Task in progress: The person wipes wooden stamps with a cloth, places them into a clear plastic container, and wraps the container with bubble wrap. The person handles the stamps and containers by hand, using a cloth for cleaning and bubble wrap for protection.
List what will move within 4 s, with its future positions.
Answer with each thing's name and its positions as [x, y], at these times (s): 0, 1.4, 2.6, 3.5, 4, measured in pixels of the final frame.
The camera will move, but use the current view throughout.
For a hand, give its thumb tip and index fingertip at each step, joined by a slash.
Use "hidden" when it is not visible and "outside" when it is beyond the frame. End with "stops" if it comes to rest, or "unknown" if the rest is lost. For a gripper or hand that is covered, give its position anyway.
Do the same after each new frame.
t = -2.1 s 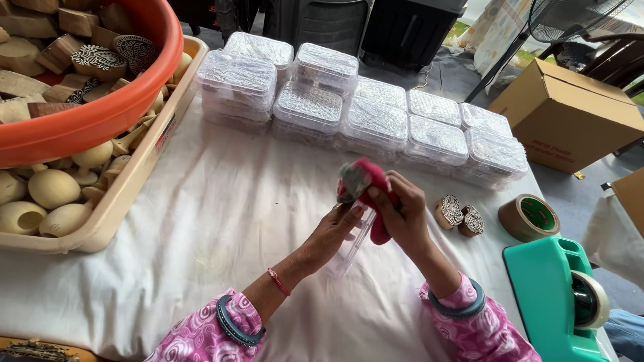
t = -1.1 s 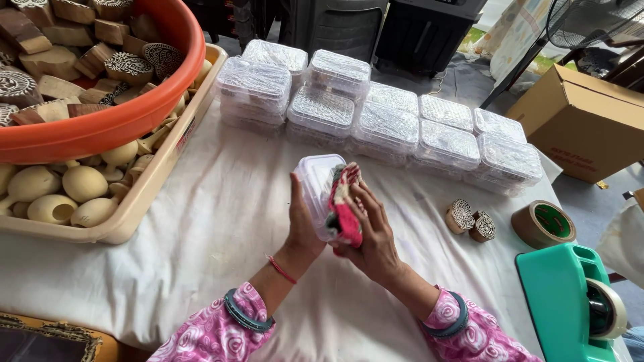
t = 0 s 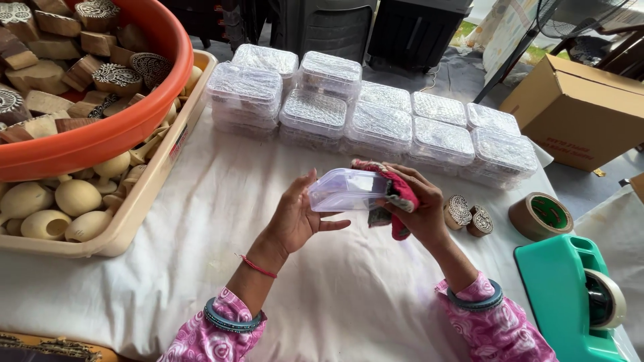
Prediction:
clear plastic hinged container: [348, 191] [352, 194] [354, 211] [355, 225] [347, 204]
red and green knitted cloth: [393, 197] [387, 206] [382, 212] [367, 195] [381, 220]
left hand: [312, 177]/[338, 178] [349, 227]/[352, 205] [342, 201]/[342, 186] [364, 237]/[356, 211] [342, 204]/[338, 189]
right hand: [380, 203]/[387, 168] [390, 194]/[387, 177] [382, 202]/[374, 183] [367, 219]/[365, 204] [381, 202]/[380, 179]

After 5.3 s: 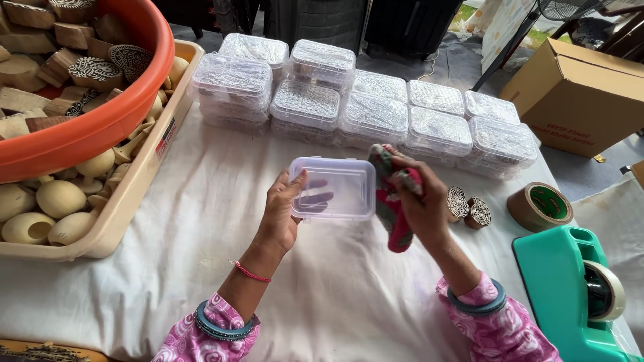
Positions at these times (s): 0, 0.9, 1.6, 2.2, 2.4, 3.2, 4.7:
clear plastic hinged container: [333, 188] [333, 174] [349, 205] [350, 196] [356, 204] [358, 197] [346, 215]
red and green knitted cloth: [393, 198] [369, 208] [375, 194] [420, 268] [420, 268] [420, 268] [417, 215]
left hand: [308, 172]/[315, 170] [308, 180]/[312, 173] [336, 214]/[334, 177] [311, 185]/[322, 179] [318, 186]/[329, 176] [349, 231]/[314, 152] [318, 186]/[330, 190]
right hand: [393, 182]/[391, 161] [378, 209]/[371, 185] [379, 206]/[365, 174] [377, 236]/[368, 174] [372, 241]/[364, 178] [391, 212]/[379, 184] [423, 216]/[424, 185]

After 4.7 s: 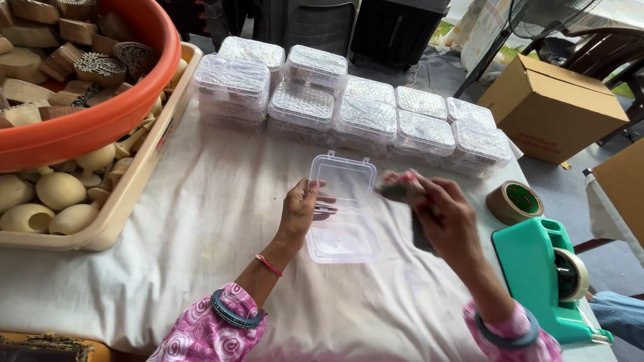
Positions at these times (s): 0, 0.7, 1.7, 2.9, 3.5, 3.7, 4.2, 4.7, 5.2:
clear plastic hinged container: [342, 209] [355, 210] [350, 214] [347, 207] [338, 210] [341, 200] [324, 194] [321, 176] [335, 177]
red and green knitted cloth: [411, 201] [338, 187] [344, 189] [335, 205] [344, 199] [325, 218] [365, 203] [360, 194] [330, 207]
left hand: [315, 181]/[326, 185] [331, 215]/[345, 185] [324, 180]/[349, 182] [323, 180]/[347, 183] [320, 180]/[339, 178] [318, 178]/[337, 174] [297, 166]/[312, 155] [311, 174]/[323, 170] [324, 185]/[338, 187]
right hand: [414, 207]/[414, 178] [351, 192]/[350, 175] [340, 205]/[336, 182] [333, 220]/[328, 203] [341, 214]/[348, 204] [330, 234]/[323, 214] [358, 198]/[362, 182] [365, 190]/[361, 172] [334, 231]/[322, 214]

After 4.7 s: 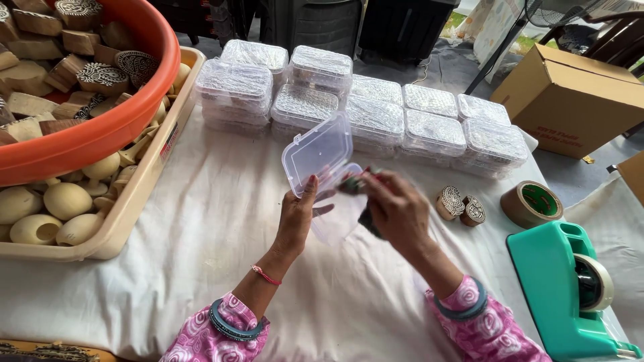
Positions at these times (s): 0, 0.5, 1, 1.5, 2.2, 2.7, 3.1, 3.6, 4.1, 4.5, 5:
clear plastic hinged container: [325, 179] [339, 180] [354, 188] [348, 184] [365, 198] [336, 192] [355, 193] [325, 185] [331, 189] [327, 188] [345, 191]
red and green knitted cloth: [363, 201] [333, 214] [345, 250] [342, 266] [341, 236] [341, 214] [343, 228] [362, 219] [350, 211] [357, 225] [327, 263]
left hand: [315, 178]/[328, 173] [328, 189]/[343, 190] [338, 199]/[347, 194] [330, 192]/[344, 182] [350, 211]/[353, 199] [319, 184]/[331, 184] [335, 198]/[339, 203] [304, 180]/[325, 176] [314, 187]/[333, 184] [308, 183]/[331, 180] [319, 187]/[340, 184]
right hand: [370, 194]/[367, 176] [338, 236]/[325, 219] [347, 226]/[352, 211] [334, 245]/[325, 224] [333, 261]/[329, 256] [354, 215]/[347, 202] [340, 233]/[348, 226] [367, 213]/[362, 193] [347, 220]/[341, 208] [360, 211]/[357, 189] [329, 264]/[316, 249]

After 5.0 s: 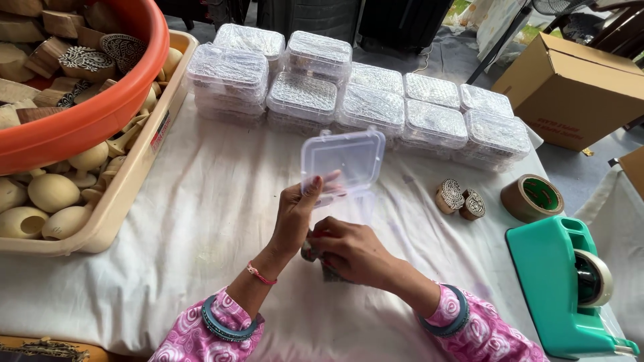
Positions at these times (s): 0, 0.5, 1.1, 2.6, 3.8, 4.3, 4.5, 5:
clear plastic hinged container: [343, 183] [343, 188] [354, 172] [330, 151] [365, 160] [322, 143] [338, 150] [362, 157]
red and green knitted cloth: [324, 256] [345, 207] [359, 215] [368, 198] [411, 182] [364, 202] [381, 180] [390, 190]
left hand: [316, 179]/[337, 176] [328, 185]/[333, 184] [335, 182]/[346, 171] [297, 142]/[318, 146] [338, 140]/[359, 146] [296, 143]/[311, 138] [324, 163]/[332, 166] [347, 180]/[360, 182]
right hand: [326, 257]/[313, 242] [358, 211]/[345, 201] [355, 205]/[352, 186] [384, 202]/[377, 181] [422, 174]/[420, 156] [383, 199]/[378, 181] [381, 194]/[371, 175] [362, 214]/[348, 207]

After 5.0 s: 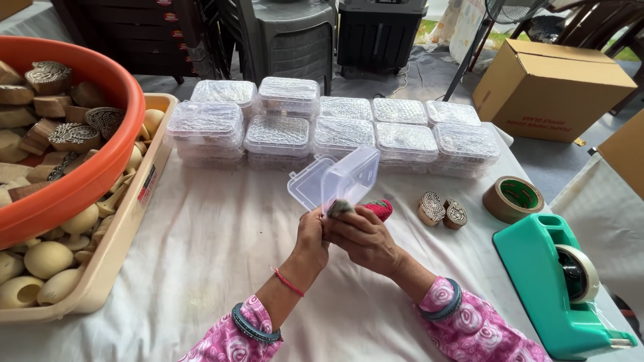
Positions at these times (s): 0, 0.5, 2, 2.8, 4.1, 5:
clear plastic hinged container: [336, 181] [342, 180] [344, 239] [346, 245] [349, 228] [348, 229]
red and green knitted cloth: [362, 210] [353, 207] [410, 195] [363, 215] [435, 276] [435, 276]
left hand: [325, 205]/[338, 205] [336, 212]/[346, 209] [330, 222]/[337, 209] [330, 224]/[337, 204] [338, 231]/[334, 201] [337, 229]/[331, 203]
right hand: [340, 237]/[324, 232] [369, 214]/[359, 185] [419, 174]/[418, 162] [374, 223]/[368, 208] [398, 208]/[404, 196] [429, 234]/[431, 189]

